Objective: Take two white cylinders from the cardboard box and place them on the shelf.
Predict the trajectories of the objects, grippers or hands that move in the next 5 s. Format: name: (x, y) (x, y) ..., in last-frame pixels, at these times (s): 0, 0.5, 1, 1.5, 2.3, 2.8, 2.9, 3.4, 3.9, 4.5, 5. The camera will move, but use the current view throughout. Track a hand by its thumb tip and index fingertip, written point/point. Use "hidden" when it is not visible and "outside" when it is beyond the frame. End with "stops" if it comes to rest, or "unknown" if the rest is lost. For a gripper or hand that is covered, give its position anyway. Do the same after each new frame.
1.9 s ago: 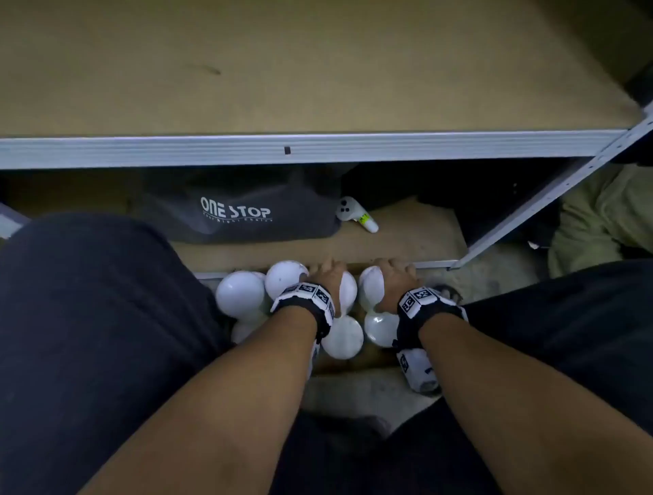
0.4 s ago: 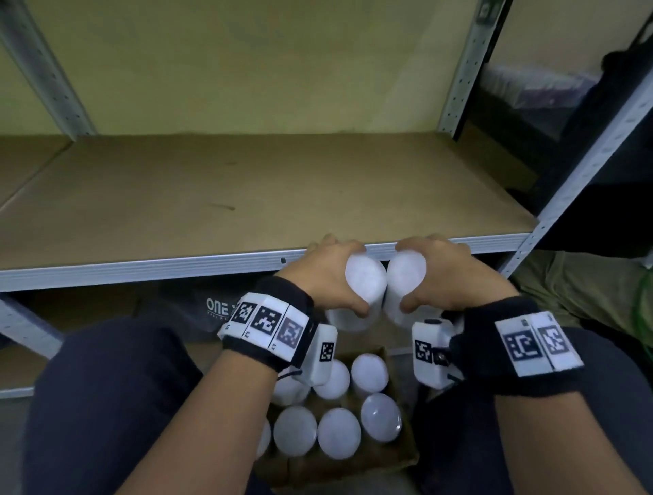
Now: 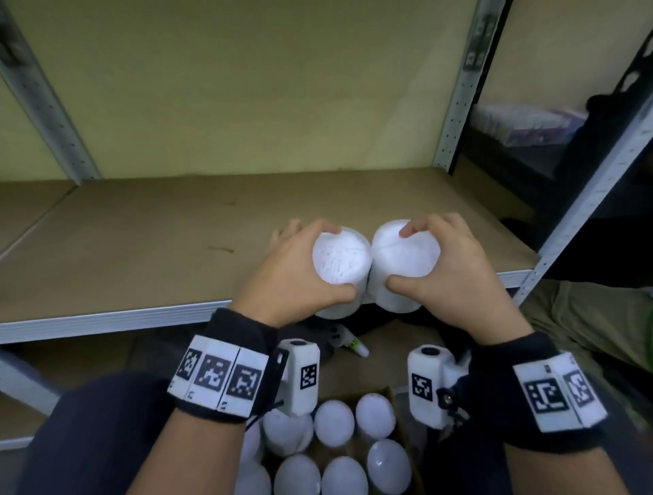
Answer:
white cylinder: (341, 268) (328, 253) (327, 254) (328, 249) (349, 200) (352, 176) (352, 173) (351, 169) (346, 164) stops
white cylinder: (402, 263) (380, 256) (379, 255) (377, 250) (379, 197) (376, 172) (377, 170) (377, 165) (383, 164) stops
left hand: (355, 289)/(346, 231) (338, 260)/(328, 233) (324, 254)/(332, 237) (319, 241)/(332, 235) (342, 180)/(352, 177) (346, 155)/(352, 151) (346, 153)/(353, 150) (355, 159)/(353, 142) (306, 231)/(303, 201) (254, 375)/(253, 352) (251, 466)/(251, 408)
right hand: (388, 280)/(399, 237) (368, 259)/(373, 234) (383, 255)/(378, 242) (377, 245)/(375, 237) (386, 179)/(383, 182) (382, 151)/(380, 155) (381, 148)/(380, 153) (379, 161)/(378, 146) (334, 219)/(333, 200) (277, 355)/(277, 343) (279, 433)/(279, 389)

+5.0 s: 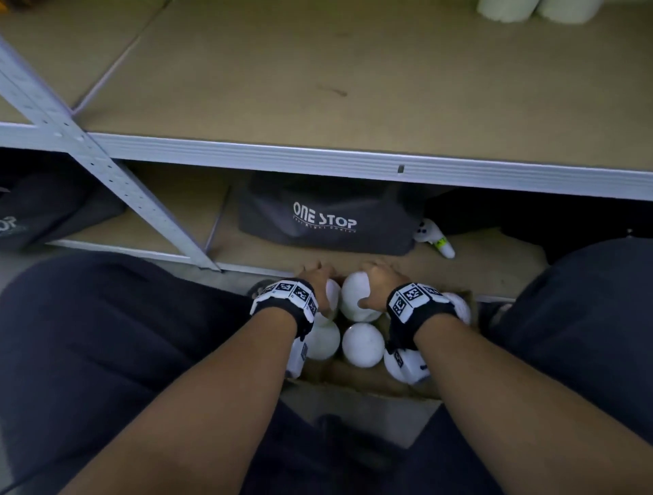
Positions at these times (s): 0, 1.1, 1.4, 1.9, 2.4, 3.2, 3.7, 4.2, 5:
white cylinder: (328, 296) (358, 264) (391, 227) (413, 76) (408, 79) (405, 70) (416, 6) outside outside
white cylinder: (359, 296) (383, 266) (435, 235) (517, 78) (482, 84) (483, 71) (476, 10) outside outside
left hand: (331, 321)/(334, 275) (354, 295)/(363, 246) (385, 264)/(408, 191) (431, 119)/(420, 38) (424, 97)/(409, 63) (386, 61)/(409, 53) outside outside outside
right hand: (358, 303)/(362, 265) (385, 298)/(382, 248) (428, 269)/(424, 197) (475, 127)/(486, 58) (457, 107)/(467, 60) (498, 76)/(482, 58) (483, 21)/(475, 6) outside outside

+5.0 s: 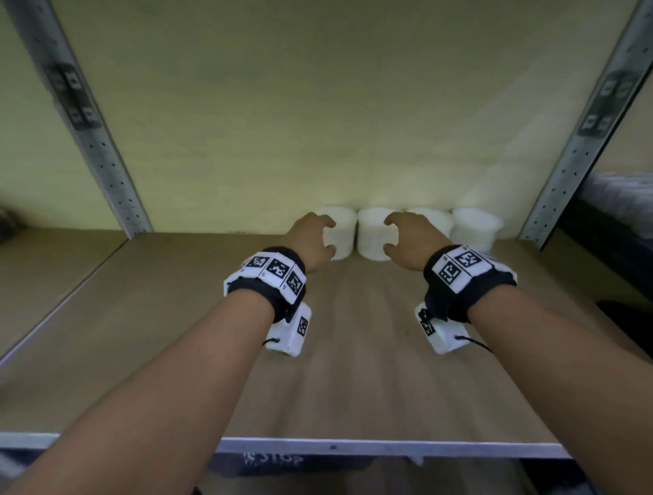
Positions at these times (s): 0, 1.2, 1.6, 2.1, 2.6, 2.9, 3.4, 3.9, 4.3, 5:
white cylinder: outside outside outside outside outside outside outside outside (350, 433) (306, 409)
white cylinder: outside outside outside outside outside outside outside outside (441, 475) (384, 410)
left hand: (334, 245)/(332, 222) outside outside outside outside outside outside outside/(428, 477) outside/(359, 390) (315, 434)/(309, 390)
right hand: (384, 245)/(386, 219) outside outside outside outside outside outside outside/(467, 480) outside/(418, 421) (375, 413)/(374, 376)

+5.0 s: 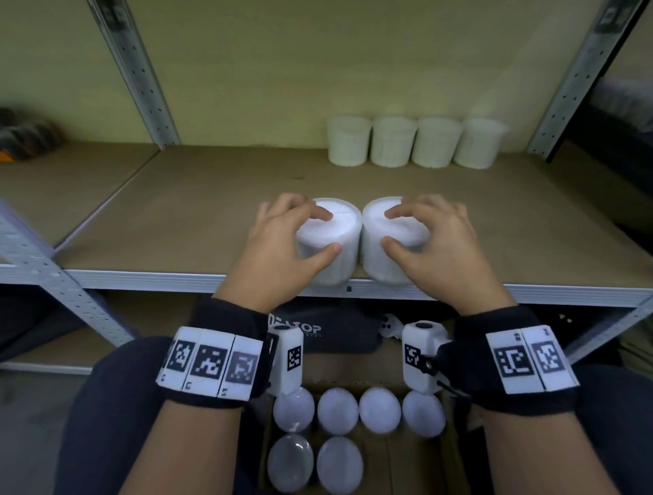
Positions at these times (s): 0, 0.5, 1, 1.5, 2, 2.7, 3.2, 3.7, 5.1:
white cylinder: (331, 239) (319, 234) (281, 189) (268, 154) (269, 139) stops
white cylinder: (392, 238) (375, 232) (326, 184) (304, 151) (301, 138) (308, 140) stops
white cylinder: (290, 462) (290, 462) (290, 462) (290, 462) (290, 462) (290, 462) (290, 462) (290, 462) (300, 453)
left hand: (339, 246)/(334, 219) (320, 231)/(332, 224) (276, 180)/(286, 176) (264, 144)/(270, 141) (264, 128)/(272, 127) (273, 147)/(271, 126) (278, 220)/(272, 194) (303, 333)/(299, 309) (307, 483)/(304, 435)
right hand: (385, 239)/(385, 216) (378, 230)/(369, 219) (326, 177)/(319, 172) (302, 140)/(298, 138) (303, 128)/(299, 127) (308, 146)/(305, 133) (325, 223)/(319, 203) (333, 340)/(330, 321) (322, 489)/(328, 440)

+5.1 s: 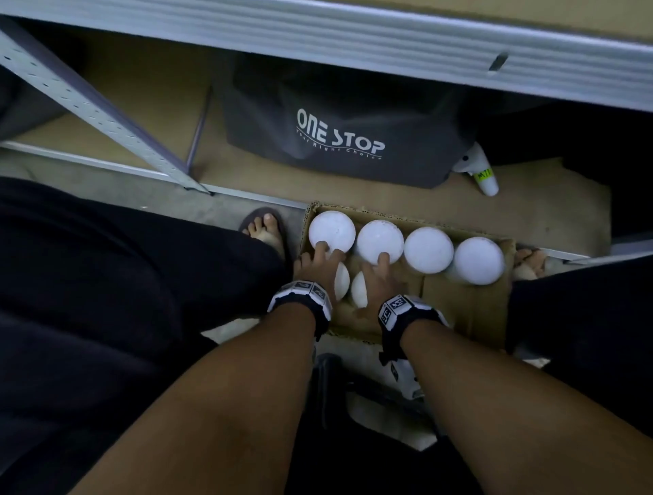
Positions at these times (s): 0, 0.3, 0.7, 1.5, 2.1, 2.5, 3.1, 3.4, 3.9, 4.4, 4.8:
white cylinder: (336, 281) (338, 280) (354, 270) outside hidden hidden outside outside outside outside outside
white cylinder: (363, 290) (364, 288) (381, 281) outside outside hidden outside outside outside outside outside
left hand: (340, 305)/(340, 263) (340, 304)/(340, 261) (368, 298)/(358, 248) outside outside outside outside outside outside outside outside
right hand: (355, 311)/(365, 271) (353, 312)/(364, 268) (374, 302)/(377, 257) outside outside outside outside outside outside outside outside

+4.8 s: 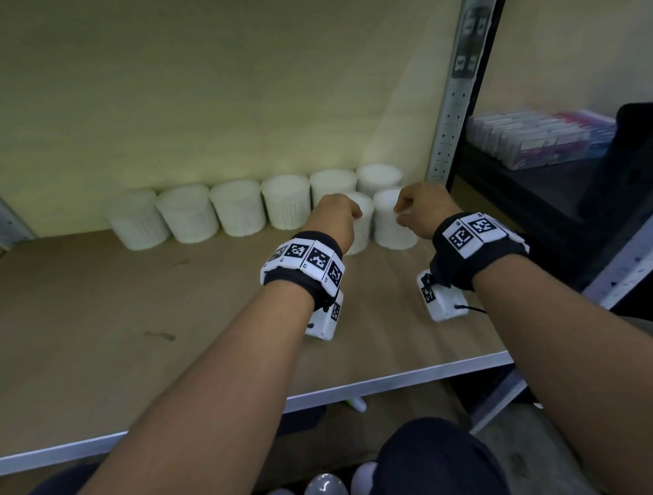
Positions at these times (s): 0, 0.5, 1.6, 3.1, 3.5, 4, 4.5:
white cylinder: (325, 486) (325, 486) (325, 486) outside (350, 490) (351, 486) (250, 398)
white cylinder: (364, 479) (364, 479) (364, 479) outside (374, 485) (407, 480) (330, 376)
left hand: (338, 224)/(356, 207) (356, 227)/(358, 201) (349, 491)/(351, 454) outside/(340, 480) outside/(346, 459) outside/(362, 435) (249, 463)/(241, 361)
right hand: (403, 213)/(399, 208) (397, 229)/(397, 204) (378, 457)/(377, 439) outside/(362, 475) (378, 493)/(367, 449) outside/(379, 445) (298, 434)/(299, 343)

